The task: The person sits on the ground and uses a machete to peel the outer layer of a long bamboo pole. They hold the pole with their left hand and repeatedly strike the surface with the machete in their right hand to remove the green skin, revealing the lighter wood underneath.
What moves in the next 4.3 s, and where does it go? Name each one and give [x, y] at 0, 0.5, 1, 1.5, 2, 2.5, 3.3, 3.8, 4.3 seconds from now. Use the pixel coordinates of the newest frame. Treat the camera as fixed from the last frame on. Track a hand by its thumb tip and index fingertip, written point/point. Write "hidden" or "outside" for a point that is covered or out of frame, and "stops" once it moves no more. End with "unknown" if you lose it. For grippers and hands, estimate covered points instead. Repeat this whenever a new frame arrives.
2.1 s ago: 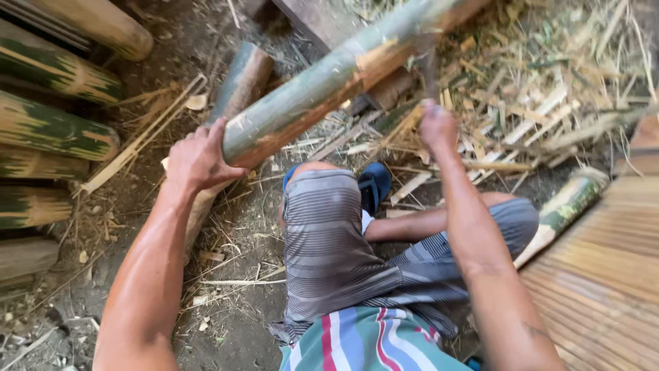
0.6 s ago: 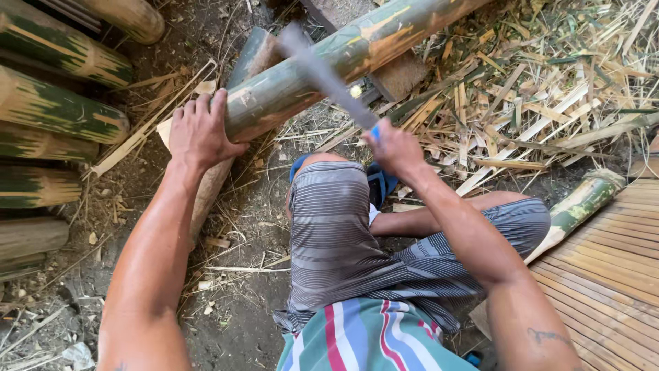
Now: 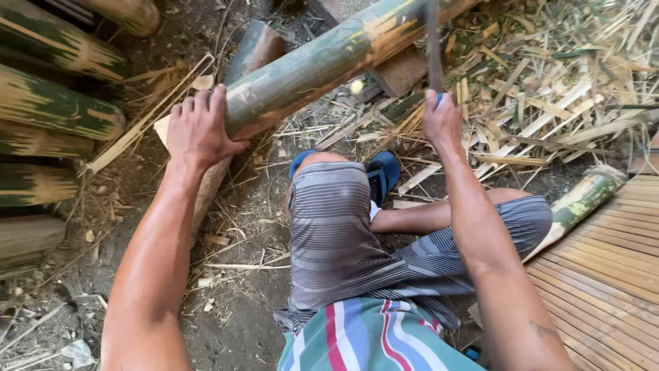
long green bamboo pole: [340, 57] [343, 69] [364, 67] [364, 64] [368, 36] [365, 36] [363, 40] stops
machete with blue handle: [435, 54] [378, 73] [451, 61] [432, 42] [326, 85] [316, 84] [340, 75] [353, 87] [443, 51]
left hand: [247, 148]/[221, 85] [233, 165]/[200, 101] [244, 171]/[210, 120] [275, 174]/[242, 131] [295, 133]/[259, 72] [295, 125]/[258, 69] [287, 133]/[250, 75] stops
right hand: [427, 91]/[434, 102] [386, 120]/[395, 129] [441, 103]/[445, 113] [408, 70]/[429, 73] [353, 143]/[368, 140] [338, 138]/[356, 127] [355, 130]/[374, 130] [377, 132]/[395, 130] [437, 96]/[447, 104]

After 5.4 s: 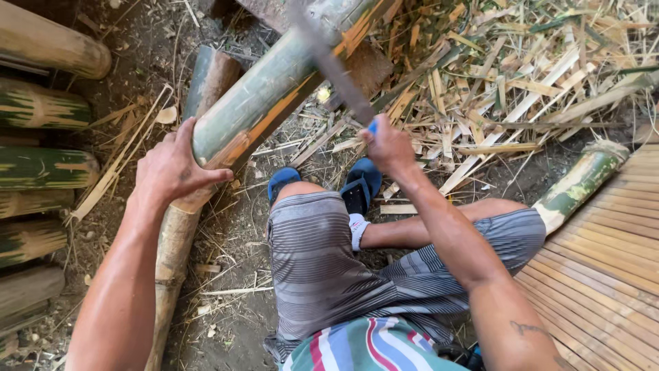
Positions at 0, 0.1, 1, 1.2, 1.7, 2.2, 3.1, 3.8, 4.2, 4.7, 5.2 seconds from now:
long green bamboo pole: [293, 70] [291, 69] [272, 82] [278, 78] [277, 81] [283, 86] [296, 80] [310, 69] [292, 80] [307, 82] [310, 79]
machete with blue handle: [338, 74] [294, 119] [365, 58] [403, 41] [389, 56] [384, 41] [415, 26] [294, 137] [383, 53] [345, 80] [298, 109]
left hand: [230, 179]/[187, 118] [228, 178]/[189, 117] [217, 174]/[185, 114] [217, 174]/[190, 117] [219, 177]/[191, 117] [235, 184]/[189, 123] [244, 192]/[196, 130] [249, 190]/[201, 135] [249, 193]/[201, 140] [248, 189]/[210, 129] [247, 195]/[203, 133]
right hand: [359, 132]/[376, 129] [340, 146]/[360, 140] [382, 89]/[393, 99] [405, 70]/[417, 83] [393, 91]/[403, 101] [393, 74]/[410, 80] [413, 69]/[425, 83] [350, 141]/[365, 137] [395, 86]/[410, 100] [367, 130]/[384, 124] [342, 144]/[359, 138]

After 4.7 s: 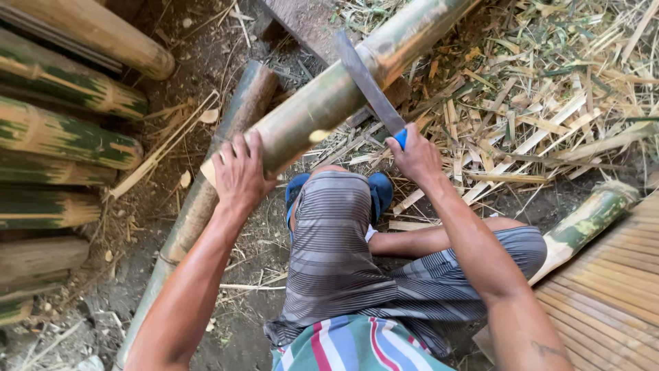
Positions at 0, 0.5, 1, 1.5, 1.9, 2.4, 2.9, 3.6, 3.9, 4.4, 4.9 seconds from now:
long green bamboo pole: [340, 91] [343, 88] [322, 95] [323, 96] [330, 91] [342, 104] [342, 102] [337, 101] [341, 99] [328, 97] [339, 69]
machete with blue handle: [373, 93] [327, 115] [407, 67] [380, 81] [457, 54] [392, 86] [390, 76] [408, 66] [432, 57] [426, 84] [418, 102]
left hand: [276, 183]/[250, 124] [275, 187]/[243, 128] [272, 188]/[242, 131] [266, 183]/[242, 129] [269, 180]/[244, 129] [286, 194]/[253, 140] [290, 194]/[257, 138] [292, 195]/[258, 141] [294, 195]/[257, 140] [270, 157]/[248, 127] [330, 106]/[302, 45]
right hand: [389, 139]/[405, 135] [365, 149]/[381, 146] [419, 100]/[430, 110] [402, 114]/[417, 120] [454, 90]/[454, 109] [415, 125]/[430, 132] [414, 111]/[430, 120] [432, 96]/[453, 108] [444, 87]/[461, 103] [425, 132]/[427, 146] [411, 145]/[416, 153]

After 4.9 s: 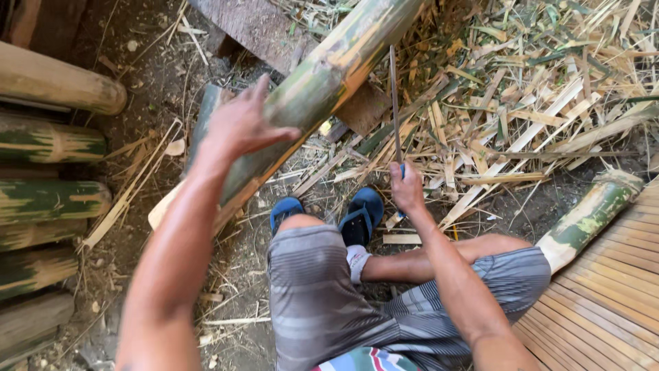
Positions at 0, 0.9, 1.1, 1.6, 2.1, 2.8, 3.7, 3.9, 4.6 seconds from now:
long green bamboo pole: [304, 98] [314, 96] [277, 130] [242, 183] [240, 183] [238, 178] [236, 183] stops
machete with blue handle: [395, 115] [390, 125] [391, 112] [358, 97] [348, 92] [371, 88] [384, 78] [337, 116] [314, 142]
left hand: [298, 139]/[261, 75] [321, 130]/[297, 62] [276, 183]/[245, 113] [244, 231]/[212, 167] [246, 232]/[213, 170] [240, 232]/[208, 168] [235, 230]/[206, 164] [232, 226]/[204, 160] [226, 223]/[200, 159]
right hand: [392, 163]/[399, 168] [384, 160]/[389, 168] [376, 166]/[385, 166] [379, 147]/[394, 146] [381, 130]/[398, 136] [375, 144]/[394, 137] [390, 115]/[405, 121] [383, 137]/[400, 137] [360, 154]/[377, 150]

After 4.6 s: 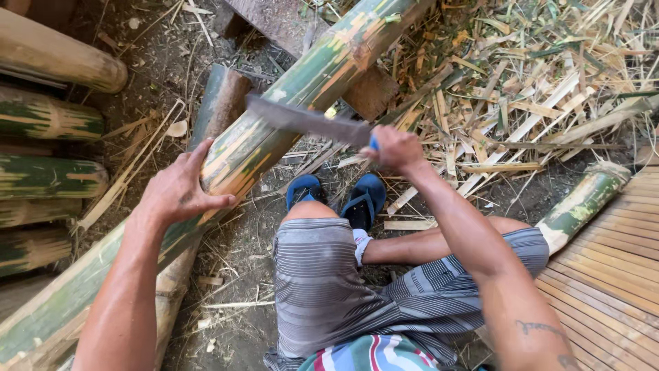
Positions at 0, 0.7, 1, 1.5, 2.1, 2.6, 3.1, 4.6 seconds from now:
long green bamboo pole: [237, 160] [254, 170] [252, 170] [259, 171] [255, 165] [250, 158] [260, 159] [257, 168]
machete with blue handle: [319, 126] [318, 153] [343, 115] [336, 152] [361, 98] [444, 71] [385, 93] [379, 95]
left hand: [229, 201]/[204, 134] [255, 224]/[234, 163] [254, 223]/[233, 163] [258, 221]/[244, 168] [255, 219]/[237, 162] [243, 211]/[224, 147] [251, 208]/[224, 143] [256, 207]/[228, 141]
right hand: [365, 140]/[382, 137] [370, 168]/[388, 157] [392, 146]/[410, 149] [383, 165]/[402, 155] [392, 135]/[407, 142] [430, 115]/[441, 125] [402, 142]/[413, 150] [401, 141]/[418, 146]

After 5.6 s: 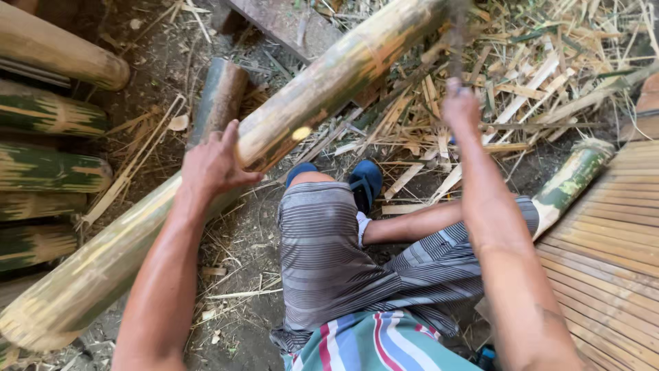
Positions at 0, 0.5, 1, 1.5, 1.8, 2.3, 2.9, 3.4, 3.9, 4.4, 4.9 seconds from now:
long green bamboo pole: [257, 142] [262, 145] [269, 142] [266, 147] [273, 143] [265, 107] [277, 131] [267, 143] [269, 146] [270, 145] [266, 139]
machete with blue handle: [456, 46] [338, 125] [480, 39] [412, 53] [455, 43] [419, 64] [414, 49] [372, 62] [348, 103] [340, 113] [459, 41]
left hand: [263, 182]/[233, 122] [263, 184]/[239, 123] [270, 189]/[244, 128] [270, 190]/[245, 131] [276, 187]/[248, 126] [250, 148]/[221, 100] [271, 181]/[238, 128] [277, 182]/[243, 127] [277, 183]/[244, 127] [274, 182]/[241, 127] [264, 180]/[236, 123]
right hand: [451, 85]/[450, 99] [390, 136]/[408, 125] [474, 76]/[470, 105] [427, 97]/[442, 112] [450, 78]/[458, 97] [413, 110]/[421, 118] [406, 92]/[416, 103] [393, 106]/[407, 114] [400, 114]/[417, 113] [389, 121]/[408, 122] [449, 71]/[450, 96]

